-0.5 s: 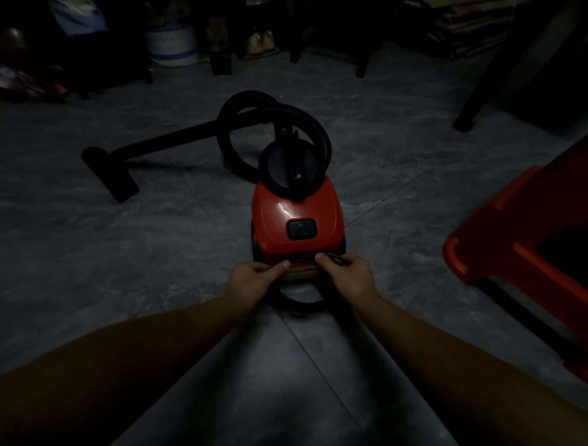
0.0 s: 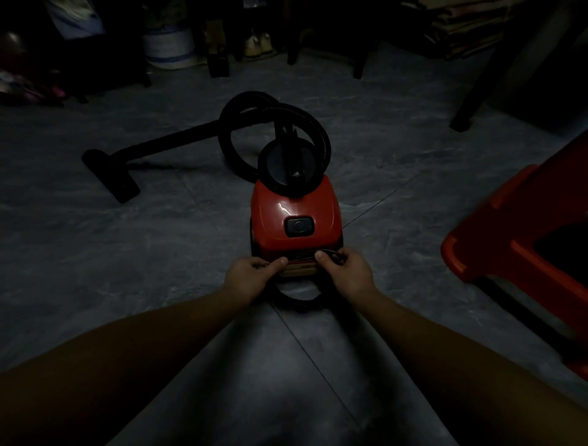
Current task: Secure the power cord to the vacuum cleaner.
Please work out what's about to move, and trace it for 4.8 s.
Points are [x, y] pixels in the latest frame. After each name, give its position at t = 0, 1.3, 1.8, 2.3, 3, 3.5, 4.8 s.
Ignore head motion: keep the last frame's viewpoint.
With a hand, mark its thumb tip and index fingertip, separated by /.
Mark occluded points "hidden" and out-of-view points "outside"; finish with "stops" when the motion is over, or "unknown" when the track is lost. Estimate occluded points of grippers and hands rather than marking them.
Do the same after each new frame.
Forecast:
black coiled power cord: [300, 304] [298, 314] [300, 312] [296, 319] [295, 316] [295, 316] [292, 311]
left hand: [285, 258]/[277, 271] [282, 266]/[274, 276] [286, 262]/[274, 276] [289, 264]/[270, 282] [278, 268]/[267, 277] [270, 277]/[271, 267] [270, 272]/[269, 268]
right hand: [318, 252]/[327, 260] [319, 259]/[325, 277] [319, 257]/[324, 271] [311, 264]/[319, 272] [316, 263]/[323, 274] [325, 276]/[328, 262] [314, 273]/[313, 267]

